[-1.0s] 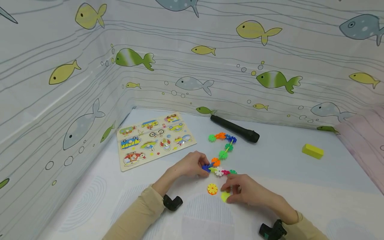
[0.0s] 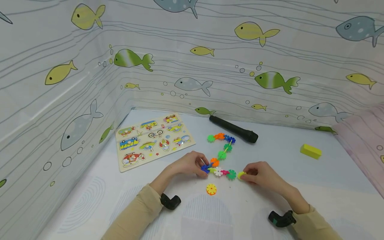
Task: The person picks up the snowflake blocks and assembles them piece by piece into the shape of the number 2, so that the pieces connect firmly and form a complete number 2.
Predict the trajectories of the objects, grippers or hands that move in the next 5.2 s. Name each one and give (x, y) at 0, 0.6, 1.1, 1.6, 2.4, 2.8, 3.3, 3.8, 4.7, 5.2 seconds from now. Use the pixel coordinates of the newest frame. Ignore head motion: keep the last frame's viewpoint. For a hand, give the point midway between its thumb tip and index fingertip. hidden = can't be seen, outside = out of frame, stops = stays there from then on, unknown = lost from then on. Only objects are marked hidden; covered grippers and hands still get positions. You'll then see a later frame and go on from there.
yellow snowflake block: (211, 189) (211, 189) (211, 189) (211, 189) (211, 189) (212, 189) (249, 168) (249, 176) (245, 177) (244, 177)
right hand: (238, 178) (236, 179) (234, 179) (234, 179) (218, 184) (209, 192) (244, 174) (245, 178) (240, 177) (240, 176)

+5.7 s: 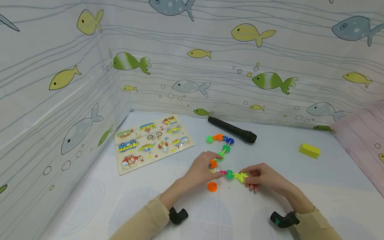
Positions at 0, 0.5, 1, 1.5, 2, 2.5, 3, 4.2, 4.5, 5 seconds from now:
orange snowflake block: (212, 187) (212, 187) (212, 187) (212, 187) (212, 187) (212, 187) (212, 187) (212, 189) (216, 194) (253, 175)
left hand: (219, 167) (233, 177) (233, 177) (233, 178) (233, 178) (233, 179) (232, 179) (218, 170) (218, 170) (236, 177)
right hand: (239, 178) (241, 178) (241, 179) (242, 179) (241, 179) (240, 179) (242, 177) (210, 192) (216, 196) (249, 177)

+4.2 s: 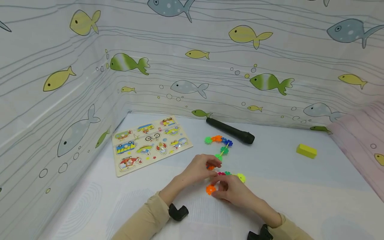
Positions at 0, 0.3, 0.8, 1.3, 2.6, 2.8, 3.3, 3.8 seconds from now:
orange snowflake block: (211, 190) (215, 195) (251, 175) (249, 180) stops
left hand: (216, 170) (217, 171) (235, 178) (239, 181) stops
right hand: (208, 193) (215, 197) (247, 178) (246, 183) stops

